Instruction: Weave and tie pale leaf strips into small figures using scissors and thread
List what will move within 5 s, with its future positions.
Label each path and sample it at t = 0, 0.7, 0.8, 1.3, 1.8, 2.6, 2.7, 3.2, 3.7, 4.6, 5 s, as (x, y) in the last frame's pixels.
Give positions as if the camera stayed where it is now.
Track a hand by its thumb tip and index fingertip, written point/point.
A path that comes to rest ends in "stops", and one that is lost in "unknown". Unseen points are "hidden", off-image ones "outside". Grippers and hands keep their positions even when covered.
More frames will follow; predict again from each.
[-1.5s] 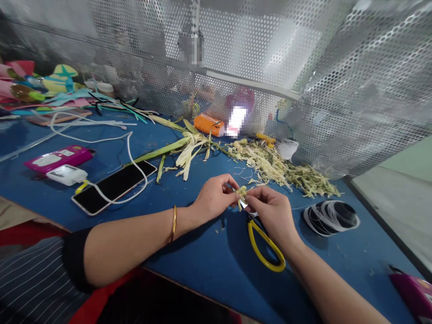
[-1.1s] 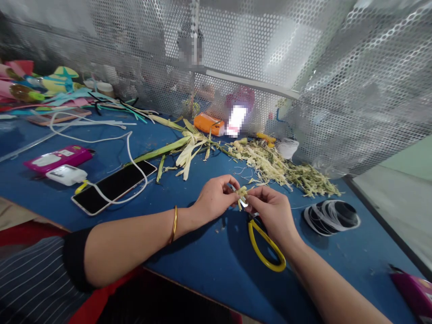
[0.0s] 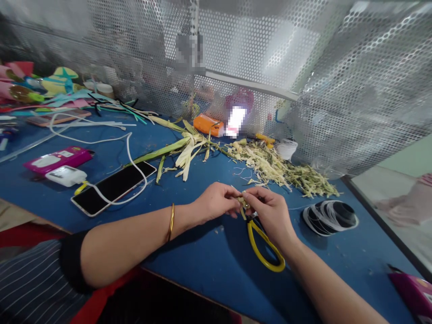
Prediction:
cross-shaped woven leaf figure: (243, 202) (247, 211) (248, 211) (245, 211) (240, 193) (235, 185) (234, 185) (241, 187) (244, 190) (239, 193) (233, 183)
left hand: (240, 206)/(246, 203) (250, 217)/(247, 226) (252, 216)/(250, 225) (259, 222)/(250, 224) (249, 195)/(244, 202) (239, 190)/(238, 193) (238, 189)/(238, 192) (237, 181)/(242, 195) (242, 187)/(243, 200) (248, 193)/(245, 196) (239, 178)/(239, 186)
right hand: (241, 193)/(242, 199) (248, 191)/(249, 200) (249, 190)/(250, 199) (247, 191)/(247, 201) (246, 189)/(248, 200) (239, 204)/(230, 203) (239, 202)/(231, 202) (242, 204)/(232, 197) (239, 208)/(232, 205) (235, 216)/(227, 212) (246, 202)/(241, 198)

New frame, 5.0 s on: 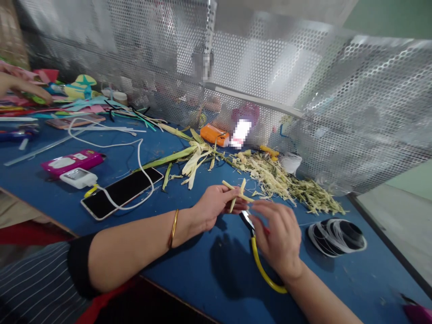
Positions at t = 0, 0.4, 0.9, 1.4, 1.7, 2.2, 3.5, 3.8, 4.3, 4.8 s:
cross-shaped woven leaf figure: (239, 194) (241, 197) (244, 198) (246, 210) (246, 212) (250, 223) (252, 210) (245, 192) (246, 196) (242, 196)
left hand: (245, 189)/(245, 197) (248, 203)/(247, 197) (249, 200)/(248, 201) (254, 212)/(253, 214) (254, 214)/(250, 217) (257, 221)/(246, 231) (257, 210)/(258, 214) (249, 196)/(251, 189) (249, 201)/(251, 193) (246, 201)/(245, 192)
right hand: (252, 215)/(247, 211) (248, 208)/(251, 220) (257, 198)/(252, 211) (252, 201)/(254, 212) (253, 201)/(253, 209) (251, 204)/(256, 214) (266, 192)/(261, 197) (247, 204)/(248, 222) (242, 208)/(244, 225) (243, 207)/(243, 223)

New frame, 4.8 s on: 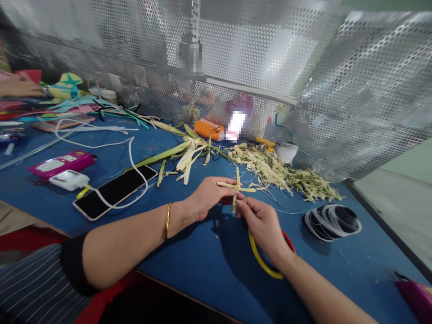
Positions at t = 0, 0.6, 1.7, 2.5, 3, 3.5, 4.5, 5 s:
cross-shaped woven leaf figure: (237, 188) (239, 191) (242, 204) (242, 200) (244, 201) (238, 191) stops
left hand: (241, 193)/(240, 185) (244, 193)/(243, 196) (248, 209)/(246, 214) (249, 198)/(246, 210) (254, 201)/(245, 212) (247, 191)/(242, 199) (237, 178)/(245, 189) (232, 180)/(236, 187)
right hand: (238, 199)/(239, 215) (241, 198)/(243, 212) (247, 194)/(249, 201) (252, 190)/(247, 198) (253, 189)/(251, 198) (248, 193)/(248, 211) (247, 189)/(249, 202) (249, 191)/(249, 200)

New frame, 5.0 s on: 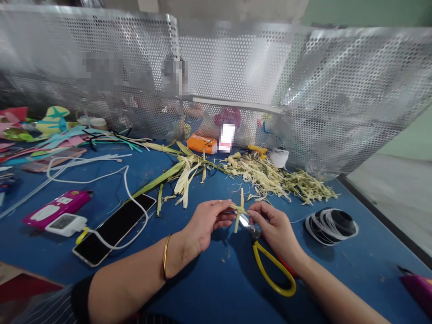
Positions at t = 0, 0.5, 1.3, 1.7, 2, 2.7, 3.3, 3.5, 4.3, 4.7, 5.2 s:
cross-shaped woven leaf figure: (241, 210) (241, 211) (242, 212) (240, 223) (241, 222) (239, 215) (240, 212) (241, 215) (234, 211) (237, 216) (245, 219)
left hand: (231, 200)/(236, 206) (222, 194)/(234, 205) (238, 208)/(238, 213) (243, 214)/(245, 220) (247, 220)/(248, 216) (240, 208)/(246, 220) (235, 209)/(237, 209) (239, 209)/(246, 215) (231, 198)/(243, 210) (243, 212)/(247, 220) (243, 205)/(252, 229)
right hand: (249, 209)/(250, 218) (252, 209)/(252, 219) (251, 211)/(252, 220) (246, 217)/(246, 222) (245, 215)/(246, 222) (257, 204)/(251, 210) (243, 219)/(243, 226) (241, 221)/(243, 233) (240, 221)/(237, 220) (244, 219)/(247, 221) (249, 212)/(250, 216)

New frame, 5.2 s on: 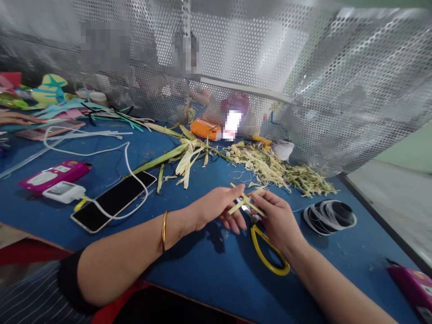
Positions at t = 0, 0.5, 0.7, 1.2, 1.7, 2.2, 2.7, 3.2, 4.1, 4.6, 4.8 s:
cross-shaped woven leaf figure: (246, 201) (249, 201) (249, 202) (251, 205) (249, 196) (245, 198) (234, 205) (223, 206) stops
wide pale husk piece: (183, 165) (183, 165) (183, 165) (183, 165) (183, 165) (183, 165) (186, 153) (192, 160) (240, 174) (249, 173) (265, 172)
left hand: (245, 186)/(251, 211) (248, 205)/(248, 207) (248, 205)/(246, 208) (248, 206)/(246, 212) (246, 201)/(247, 206) (243, 200)/(249, 199) (191, 173)/(189, 176) (189, 164)/(189, 169) (236, 191)/(236, 191) (232, 165)/(234, 170) (197, 151)/(202, 152)
right hand: (250, 194)/(251, 199) (250, 192)/(247, 199) (252, 194)/(245, 202) (245, 201)/(246, 206) (255, 191)/(250, 197) (245, 198)/(247, 199) (240, 208)/(238, 207) (227, 225)/(227, 213) (237, 182)/(239, 186) (252, 169)/(252, 177) (266, 166)/(265, 169)

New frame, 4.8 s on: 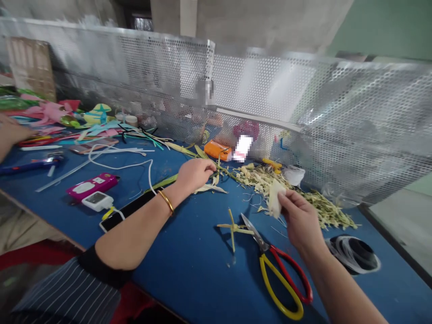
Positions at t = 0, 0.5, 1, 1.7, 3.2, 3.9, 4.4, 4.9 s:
yellow and red scissors: (271, 256) (271, 256) (271, 256) (271, 256) (271, 256) (271, 256) (268, 254) (294, 249)
wide pale husk piece: (275, 198) (262, 201) (263, 190) (265, 196) (262, 200) stops
long pale husk strip: (208, 188) (207, 182) (220, 176) (239, 184) (240, 197) (270, 206) (254, 195) (250, 192)
left hand: (211, 173)/(216, 174) (200, 180)/(202, 183) (217, 176)/(216, 178) (235, 186)/(239, 185) (247, 202)/(249, 201) (275, 214)/(270, 220) (258, 195)/(254, 200) (257, 192)/(253, 195)
right hand: (276, 193)/(275, 195) (262, 198)/(263, 204) (264, 196)/(262, 198) (270, 191)/(268, 194) (259, 209)/(256, 216) (275, 206)/(273, 215) (291, 285)/(272, 246) (284, 259)/(285, 229)

